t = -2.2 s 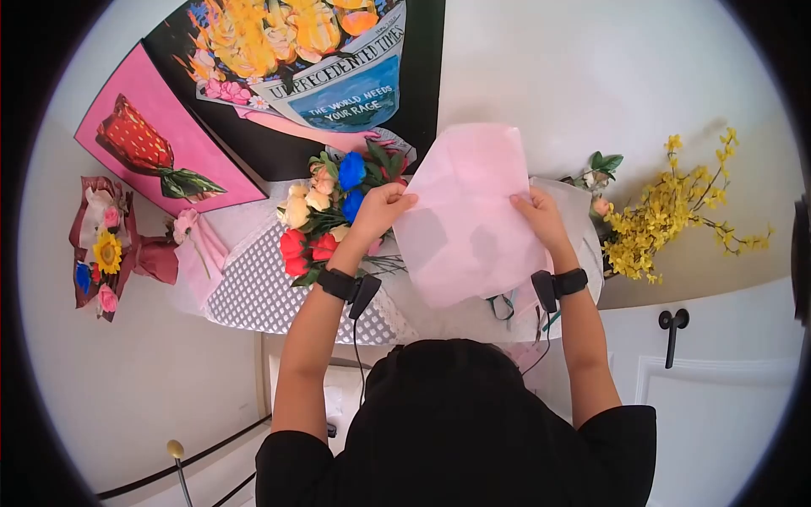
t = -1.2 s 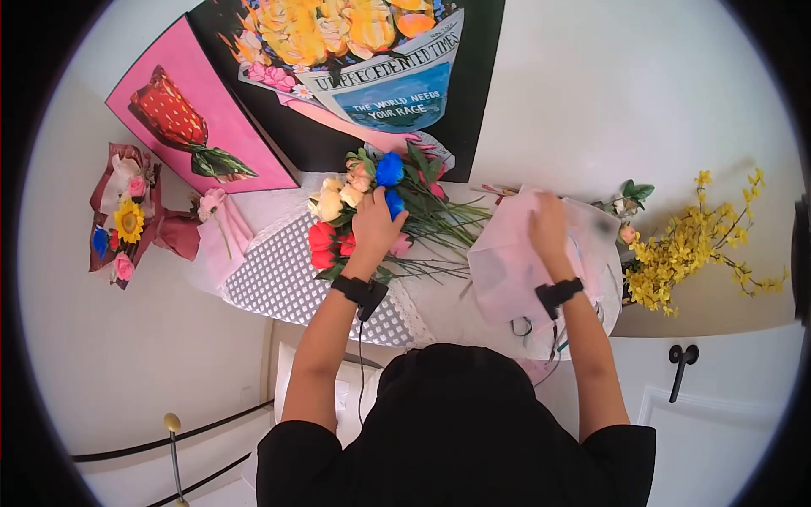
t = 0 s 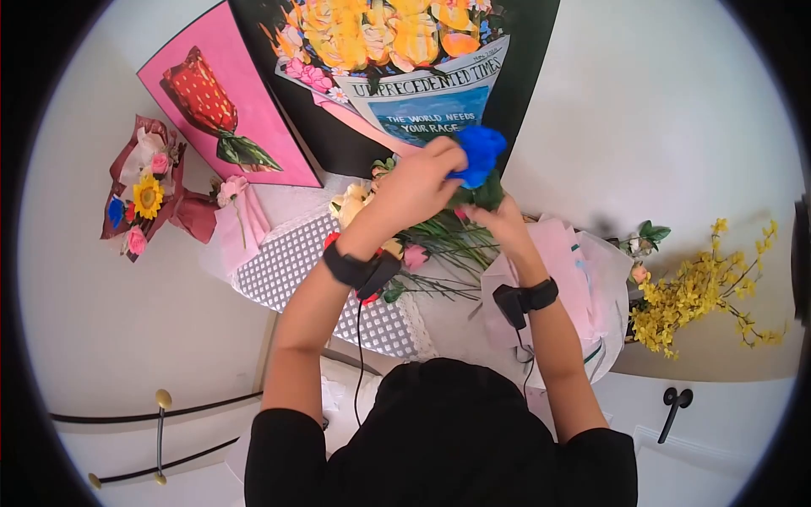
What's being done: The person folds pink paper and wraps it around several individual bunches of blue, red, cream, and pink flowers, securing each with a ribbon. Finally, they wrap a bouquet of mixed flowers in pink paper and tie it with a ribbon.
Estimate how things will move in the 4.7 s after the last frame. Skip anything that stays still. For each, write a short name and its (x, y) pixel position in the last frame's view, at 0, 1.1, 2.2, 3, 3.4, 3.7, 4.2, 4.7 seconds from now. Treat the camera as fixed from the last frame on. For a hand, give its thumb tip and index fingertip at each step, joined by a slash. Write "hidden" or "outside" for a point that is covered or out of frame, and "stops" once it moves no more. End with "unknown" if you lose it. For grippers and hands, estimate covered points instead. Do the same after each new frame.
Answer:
bunch of blue roses: (479, 162) (428, 163) (500, 146) (498, 82) (546, 199) (516, 231) (518, 250) (523, 249)
left hand: (458, 186)/(460, 167) (381, 193)/(372, 195) (363, 192)/(356, 182) (435, 120)/(430, 105) (487, 280)/(494, 270) (492, 301)/(507, 287) (512, 303)/(513, 297) (522, 281)/(529, 274)
right hand: (479, 193)/(479, 178) (436, 197)/(442, 206) (500, 198)/(496, 185) (514, 130)/(506, 130) (563, 245)/(558, 236) (528, 269)/(527, 257) (541, 293)/(535, 274) (552, 295)/(551, 275)

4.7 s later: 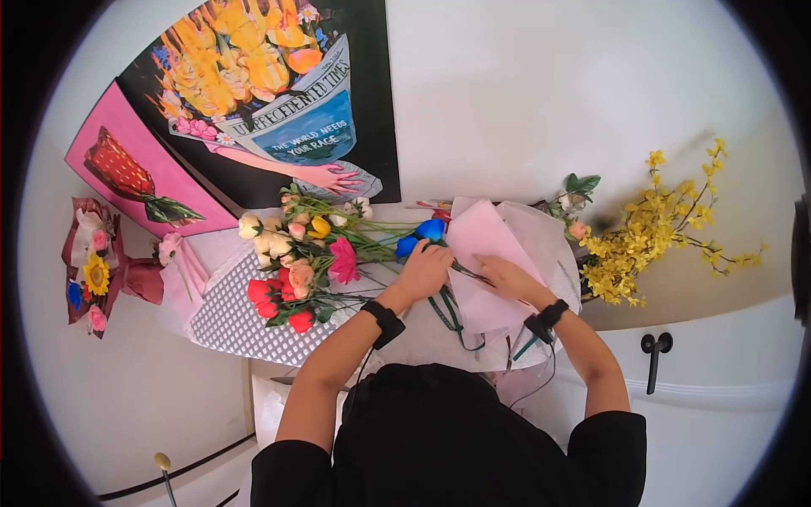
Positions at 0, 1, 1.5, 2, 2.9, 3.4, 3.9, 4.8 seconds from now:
pink wrapping paper sheet: (492, 264) (486, 259) (484, 251) (482, 251) (469, 257) (466, 267) (470, 268) (464, 276)
bunch of blue roses: (424, 241) (412, 235) (411, 241) (411, 241) (420, 266) (416, 259) (407, 245) (402, 246)
left hand: (444, 270)/(449, 262) (449, 248)/(443, 248) (456, 237)/(451, 233) (445, 244)/(443, 236) (445, 250)/(443, 235) (432, 253)/(458, 246) (441, 269)/(470, 263) (443, 274)/(453, 253)
right hand: (482, 276)/(476, 256) (520, 269)/(532, 274) (480, 287)/(469, 259) (480, 287)/(471, 257) (480, 273)/(472, 254) (514, 262)/(506, 246) (515, 263)/(505, 250) (495, 276)/(487, 261)

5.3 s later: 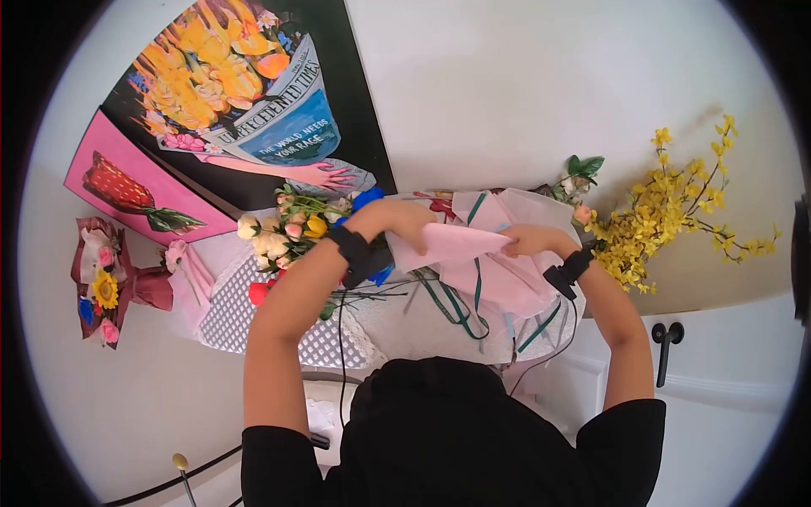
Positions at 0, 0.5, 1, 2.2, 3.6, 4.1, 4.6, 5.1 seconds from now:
pink wrapping paper sheet: (444, 243) (394, 233) (388, 248) (390, 236) (397, 244) (366, 255) (363, 244) (372, 234)
bunch of blue roses: (367, 231) (311, 250) (307, 265) (299, 249) (310, 198) (287, 200) (280, 202) (282, 208)
dark green ribbon: (476, 298) (476, 298) (476, 298) (476, 298) (461, 289) (449, 288) (427, 299) (439, 300)
left hand: (420, 254)/(428, 233) (353, 245)/(365, 230) (350, 261)/(365, 249) (371, 223)/(384, 223) (390, 241)/(397, 232) (363, 248)/(376, 237) (361, 238)/(379, 221) (360, 231)/(379, 212)
right hand: (507, 252)/(495, 248) (488, 242)/(482, 240) (493, 248)/(484, 242) (425, 241)/(415, 225) (455, 264)/(463, 260) (441, 259)/(446, 258) (423, 259)/(424, 272) (426, 250)/(433, 259)

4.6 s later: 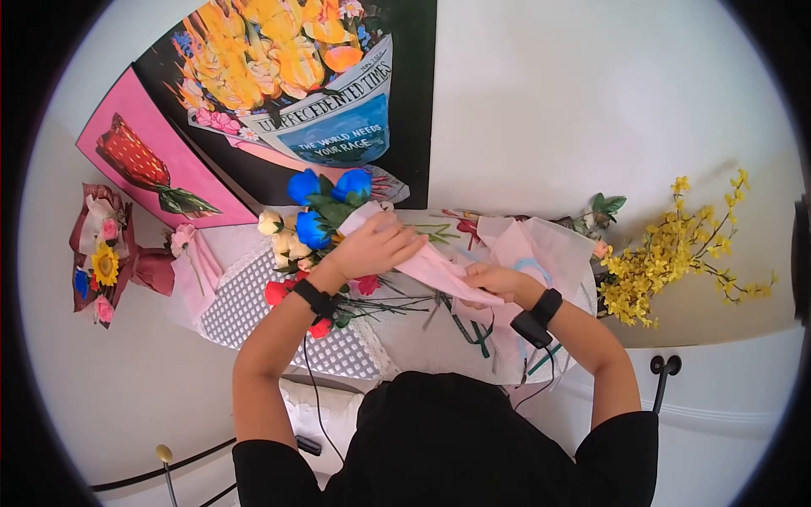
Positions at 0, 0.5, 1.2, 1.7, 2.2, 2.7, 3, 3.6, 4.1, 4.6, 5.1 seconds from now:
pink wrapping paper sheet: (421, 260) (442, 248) (460, 276) (454, 262) (460, 284) (449, 284) (430, 293) stops
bunch of blue roses: (324, 203) (323, 209) (364, 200) (394, 202) (403, 221) stops
dark green ribbon: (476, 319) (485, 320) (471, 320) (456, 313) (453, 314) (451, 309) (447, 308) (447, 305) (437, 303) (433, 298) (432, 292)
left hand: (402, 251)/(423, 236) (398, 244)/(421, 227) (428, 261)/(446, 246) (433, 290)/(437, 289) (441, 294)/(441, 294) (443, 293)/(443, 291) (438, 292)/(443, 290) (429, 284)/(424, 285) (427, 282)/(430, 287) (420, 291)/(427, 281) (420, 278)/(420, 273)
right hand: (459, 278)/(457, 291) (462, 269)/(467, 279) (445, 282)/(429, 285) (451, 282)/(442, 281) (450, 289)/(467, 274) (455, 291)/(462, 290) (446, 302)/(447, 298) (449, 295)/(439, 294) (432, 296)/(424, 290) (432, 291)/(436, 296) (438, 293)/(439, 295)

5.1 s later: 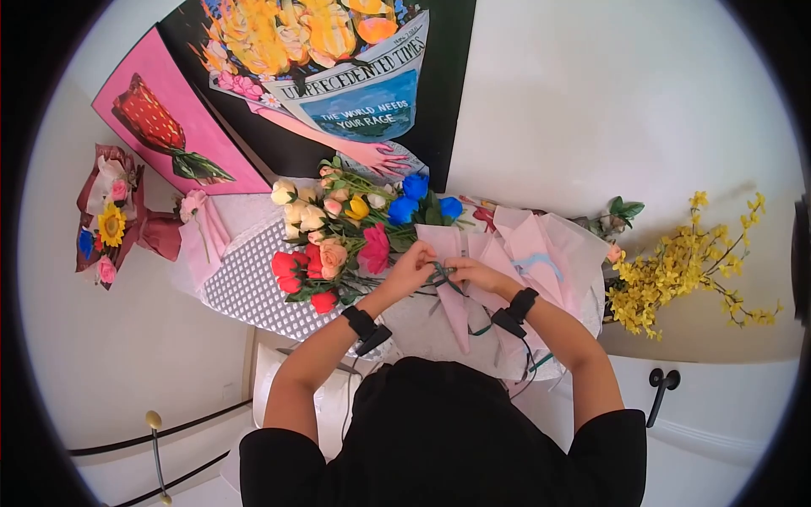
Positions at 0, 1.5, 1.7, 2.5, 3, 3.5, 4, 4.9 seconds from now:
left hand: (432, 261)/(432, 256) (438, 266)/(448, 256) (432, 270)/(449, 260) (418, 274)/(417, 268) (410, 292)/(402, 291) (407, 295)/(407, 293) (431, 276)/(425, 280) (433, 276)/(428, 274)
right hand: (449, 278)/(450, 281) (440, 267)/(446, 282) (444, 287)/(443, 284) (452, 281)/(444, 275) (460, 271)/(463, 273) (449, 273)/(452, 288) (435, 290)/(431, 283) (435, 285)/(436, 280)

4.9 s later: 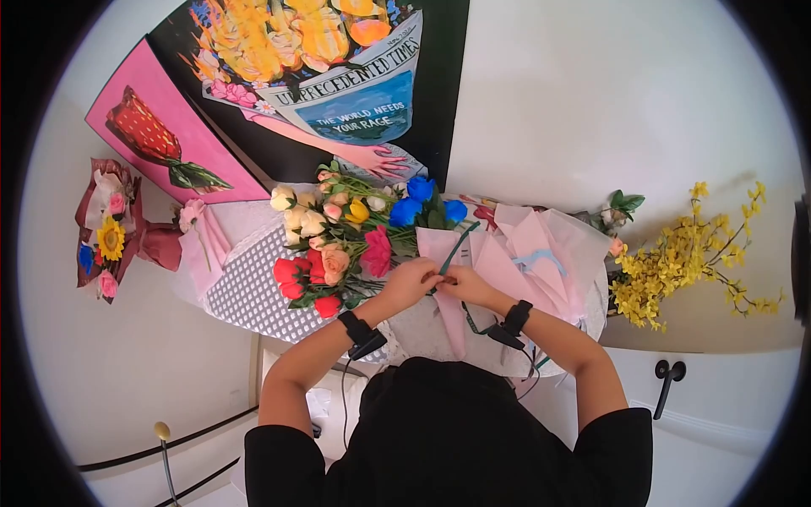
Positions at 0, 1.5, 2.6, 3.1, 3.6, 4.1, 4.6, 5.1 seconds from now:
pink wrapping paper sheet: (445, 281) (445, 281) (445, 281) (445, 281) (445, 281) (445, 281) (453, 278) (455, 235)
bunch of blue roses: (424, 205) (424, 205) (424, 205) (424, 205) (424, 205) (424, 205) (427, 198) (401, 140)
dark green ribbon: (442, 276) (439, 277) (437, 278) (440, 280) (440, 285) (443, 286) (448, 285) (451, 244)
left hand: (436, 277)/(431, 275) (435, 273)/(436, 270) (435, 272)/(436, 279) (434, 276)/(435, 280) (427, 282)/(428, 278) (410, 281)/(417, 272) (445, 244)/(446, 257) (411, 214)/(385, 168)
right hand: (438, 286)/(439, 281) (445, 283)/(445, 275) (441, 283)/(443, 273) (444, 286)/(449, 281) (449, 295)/(461, 294) (461, 294)/(468, 292) (456, 279)/(460, 258) (459, 260)/(450, 252)

